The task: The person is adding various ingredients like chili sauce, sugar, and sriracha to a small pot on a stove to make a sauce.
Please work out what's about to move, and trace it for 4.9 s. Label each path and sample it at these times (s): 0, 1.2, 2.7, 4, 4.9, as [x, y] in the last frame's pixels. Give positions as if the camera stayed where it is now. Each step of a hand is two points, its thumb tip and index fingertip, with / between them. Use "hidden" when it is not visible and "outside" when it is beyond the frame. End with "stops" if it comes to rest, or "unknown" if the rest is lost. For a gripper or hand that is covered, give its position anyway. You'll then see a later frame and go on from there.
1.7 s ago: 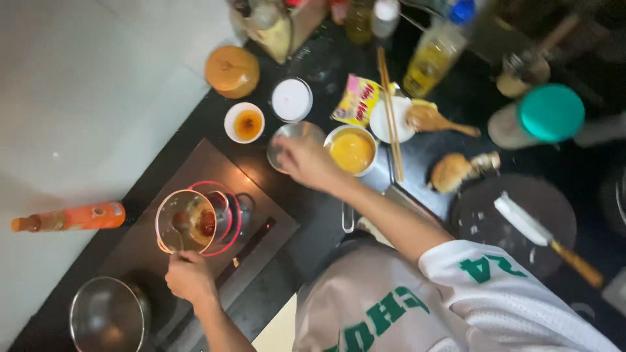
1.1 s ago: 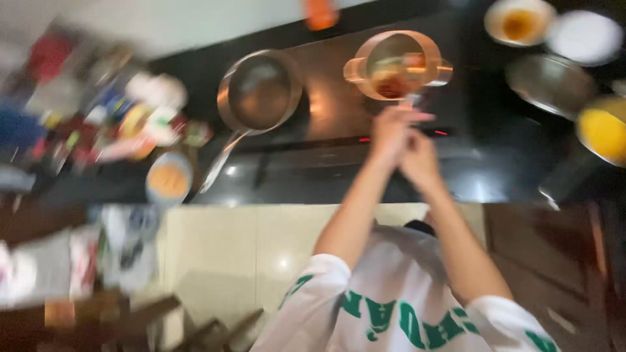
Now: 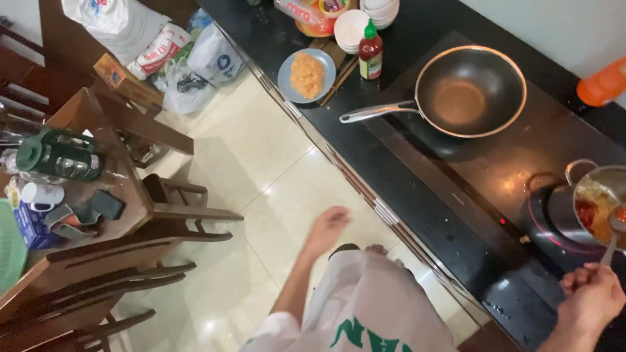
metal spoon: [612, 244] [610, 230] hidden hidden hidden
left hand: [348, 220]/[348, 214] [363, 220]/[370, 216] [282, 196]/[261, 180] [258, 120]/[256, 105] [286, 118]/[289, 99]
right hand: [603, 266]/[586, 272] [599, 242]/[606, 236] [312, 169]/[306, 137] [325, 135]/[331, 133] [326, 137]/[325, 139]

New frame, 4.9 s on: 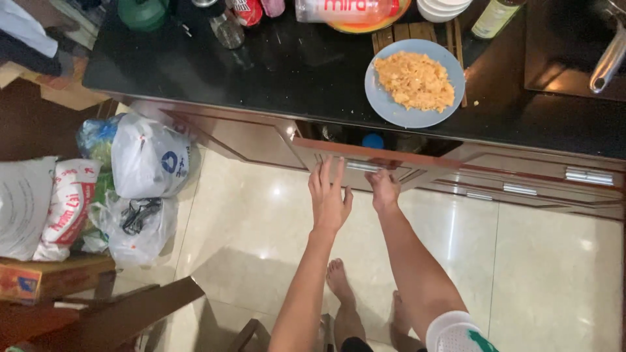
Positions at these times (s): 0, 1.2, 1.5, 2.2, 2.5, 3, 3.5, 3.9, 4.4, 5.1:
pull-out spice rack drawer with brown front: [370, 164] [387, 299] [391, 308] [406, 325] [431, 329] outside hidden hidden hidden hidden
left hand: [347, 186]/[340, 157] [365, 321]/[344, 293] [366, 326]/[341, 293] [371, 326]/[345, 293] [389, 331]/[356, 295] outside unknown
right hand: [381, 166]/[380, 169] [431, 335]/[432, 329] [431, 342]/[434, 325] [453, 333]/[473, 305] outside outside unknown

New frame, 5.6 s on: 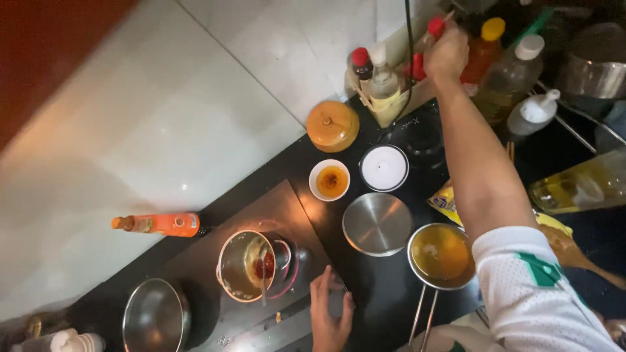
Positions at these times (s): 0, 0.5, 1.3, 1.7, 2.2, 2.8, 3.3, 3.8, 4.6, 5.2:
metal spoon: [264, 278] [264, 278] [264, 278] [264, 278] [264, 278] [264, 278] [254, 259] [262, 250] stops
soy sauce bottle with red cap and red-yellow label: [432, 39] [384, 142] outside outside outside outside [156, 344] [167, 308] [181, 288] [184, 285]
left hand: [347, 295]/[327, 267] [383, 276]/[346, 243] outside outside outside outside/[163, 346] [184, 344]/[170, 328] [185, 311]/[169, 295] [187, 290]/[177, 278] [190, 288]/[181, 275]

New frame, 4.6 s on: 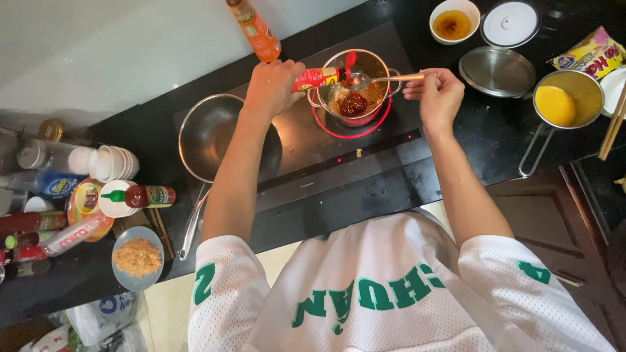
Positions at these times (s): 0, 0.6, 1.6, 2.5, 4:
metal spoon: [386, 79] [388, 76] [388, 76] [376, 93] [382, 86]
soy sauce bottle with red cap and red-yellow label: [313, 79] [314, 77] [315, 77] [301, 96] [287, 134]
left hand: [301, 94]/[298, 73] [304, 93]/[301, 71] [305, 92]/[299, 72] [318, 105]/[301, 89] [289, 120]/[272, 110]
right hand: [429, 69]/[421, 71] [432, 67]/[422, 70] [432, 66]/[423, 68] [389, 99]/[390, 91] [388, 90]/[391, 86]

